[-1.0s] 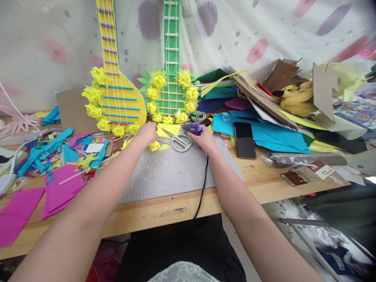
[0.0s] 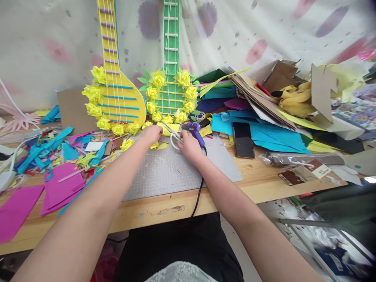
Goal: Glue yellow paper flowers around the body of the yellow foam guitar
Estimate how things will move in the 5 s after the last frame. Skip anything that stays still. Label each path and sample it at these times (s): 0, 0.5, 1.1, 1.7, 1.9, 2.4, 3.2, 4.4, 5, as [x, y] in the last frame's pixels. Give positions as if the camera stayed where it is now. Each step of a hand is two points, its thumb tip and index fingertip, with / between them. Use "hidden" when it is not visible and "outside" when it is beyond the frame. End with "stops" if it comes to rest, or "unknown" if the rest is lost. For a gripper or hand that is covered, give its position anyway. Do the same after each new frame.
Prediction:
white-handled scissors: [175, 137] [213, 119] [216, 133] [215, 140] stops
yellow paper sheet: [166, 130] [168, 130] [155, 110] [167, 132] [172, 138] [172, 144] [168, 143] [169, 147] [168, 147]
left hand: [160, 134]/[161, 135] [158, 133]/[161, 133] [148, 115]/[148, 116] [157, 136]/[156, 135] [162, 144]/[162, 142] [168, 147]/[166, 146] [167, 144]/[164, 146] [171, 145]/[167, 142] [170, 145]/[166, 139]
right hand: [180, 142]/[180, 138] [215, 127]/[222, 126] [218, 139]/[222, 136] [175, 134]/[181, 126] [170, 138]/[173, 131] [169, 144]/[173, 136] [171, 142]/[175, 139] [169, 146]/[171, 141] [170, 142]/[172, 139]

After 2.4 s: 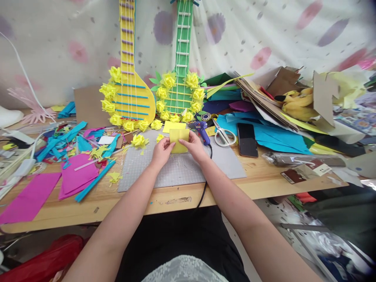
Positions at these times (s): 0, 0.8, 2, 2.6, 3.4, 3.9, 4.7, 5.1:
white-handled scissors: [223, 135] [223, 135] [223, 135] [223, 135] [223, 135] [223, 135] [231, 112] [186, 137]
yellow paper sheet: [179, 140] [176, 139] [177, 143] [175, 143] [176, 141] [173, 140] [171, 140] [156, 133]
left hand: [177, 143]/[174, 142] [176, 139]/[172, 142] [180, 140]/[175, 138] [179, 140]/[174, 135] [175, 137]/[176, 140] [174, 139]/[172, 141] [171, 140]/[170, 142] [158, 134]/[156, 136]
right hand: [178, 139]/[181, 133] [180, 138]/[183, 136] [178, 141]/[180, 137] [179, 137]/[180, 135] [176, 141]/[181, 141] [206, 128]/[209, 129] [224, 119]/[226, 119] [180, 140]/[186, 136]

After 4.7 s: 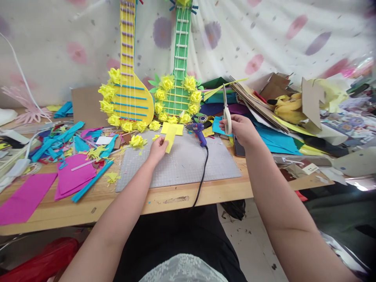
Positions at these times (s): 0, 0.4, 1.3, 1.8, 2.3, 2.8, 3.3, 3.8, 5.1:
white-handled scissors: [227, 114] [184, 137] [180, 148] [182, 149] [180, 138] [174, 135] [190, 142] stops
yellow paper sheet: [169, 141] [155, 134] [162, 143] [161, 148] [150, 143] [150, 143] [152, 143] [153, 143] [162, 149]
left hand: [169, 141]/[168, 142] [156, 135]/[154, 136] [161, 144]/[163, 143] [162, 147]/[166, 144] [150, 139]/[153, 137] [150, 137]/[150, 136] [151, 138]/[150, 137] [154, 138]/[156, 136] [166, 144]/[163, 144]
right hand: [220, 121]/[222, 121] [178, 140]/[184, 137] [174, 154]/[184, 154] [175, 156]/[187, 155] [178, 142]/[184, 139] [173, 142]/[173, 135] [170, 145]/[169, 140] [166, 142]/[163, 134] [169, 141]/[169, 137]

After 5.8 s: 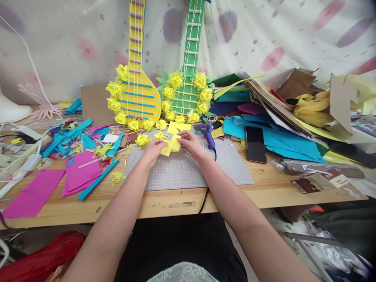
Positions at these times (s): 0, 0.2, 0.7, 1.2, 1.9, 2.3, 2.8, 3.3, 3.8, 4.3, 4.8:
yellow paper sheet: [166, 150] [166, 148] [168, 149] [168, 146] [169, 147] stops
left hand: [170, 143]/[166, 144] [168, 142]/[166, 143] [170, 144]/[170, 143] [167, 143]/[166, 139] [172, 142]/[172, 141] [170, 140]/[172, 141] [171, 141]/[173, 140] [174, 141]/[173, 141] [175, 141]/[174, 141] [178, 143]/[175, 142] [175, 148]/[173, 145]
right hand: [176, 139]/[179, 135] [180, 136]/[183, 132] [178, 135]/[182, 133] [178, 143]/[178, 140] [176, 146]/[170, 146] [176, 148]/[170, 147] [175, 139]/[174, 138] [176, 141]/[172, 139] [175, 140]/[171, 139] [175, 139]/[176, 135] [174, 142]/[177, 143]

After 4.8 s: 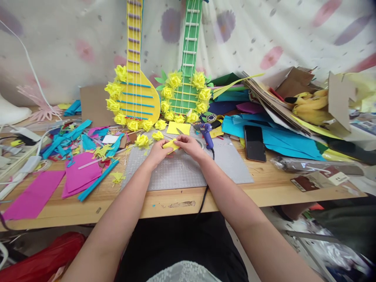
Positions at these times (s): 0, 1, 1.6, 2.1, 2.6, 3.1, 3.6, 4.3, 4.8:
white-handled scissors: [200, 144] [200, 144] [186, 142] [184, 140] [183, 144] [184, 146] [187, 147] [192, 149] [192, 149]
yellow paper sheet: [170, 145] [170, 138] [163, 136] [159, 129] [165, 129] [165, 131] [166, 134] [168, 138] [170, 141]
left hand: [175, 148]/[173, 145] [174, 140]/[173, 139] [165, 135]/[164, 136] [158, 130]/[157, 129] [166, 129]/[165, 128] [166, 131]/[165, 130] [168, 133]/[166, 133] [169, 137]/[170, 137] [172, 140]/[172, 138]
right hand: [173, 142]/[176, 142] [173, 139]/[176, 136] [190, 145]/[190, 140] [180, 143]/[182, 143] [175, 143]/[179, 149] [175, 144]/[181, 150] [178, 148]/[184, 152] [184, 152]/[191, 155] [184, 153]/[191, 156]

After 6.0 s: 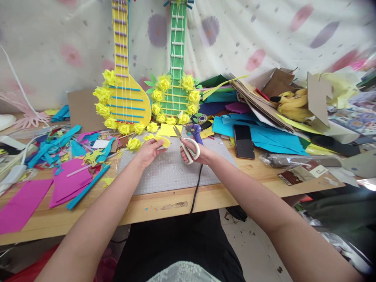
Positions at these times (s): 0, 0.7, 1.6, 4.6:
white-handled scissors: [186, 146] [178, 142] [180, 138] [178, 149]
left hand: [166, 141]/[164, 140] [167, 147]/[166, 139] [169, 137]/[164, 133] [160, 135]/[158, 135]
right hand: [180, 139]/[182, 151] [165, 142]/[169, 144] [172, 142]/[179, 137] [168, 151]/[180, 154]

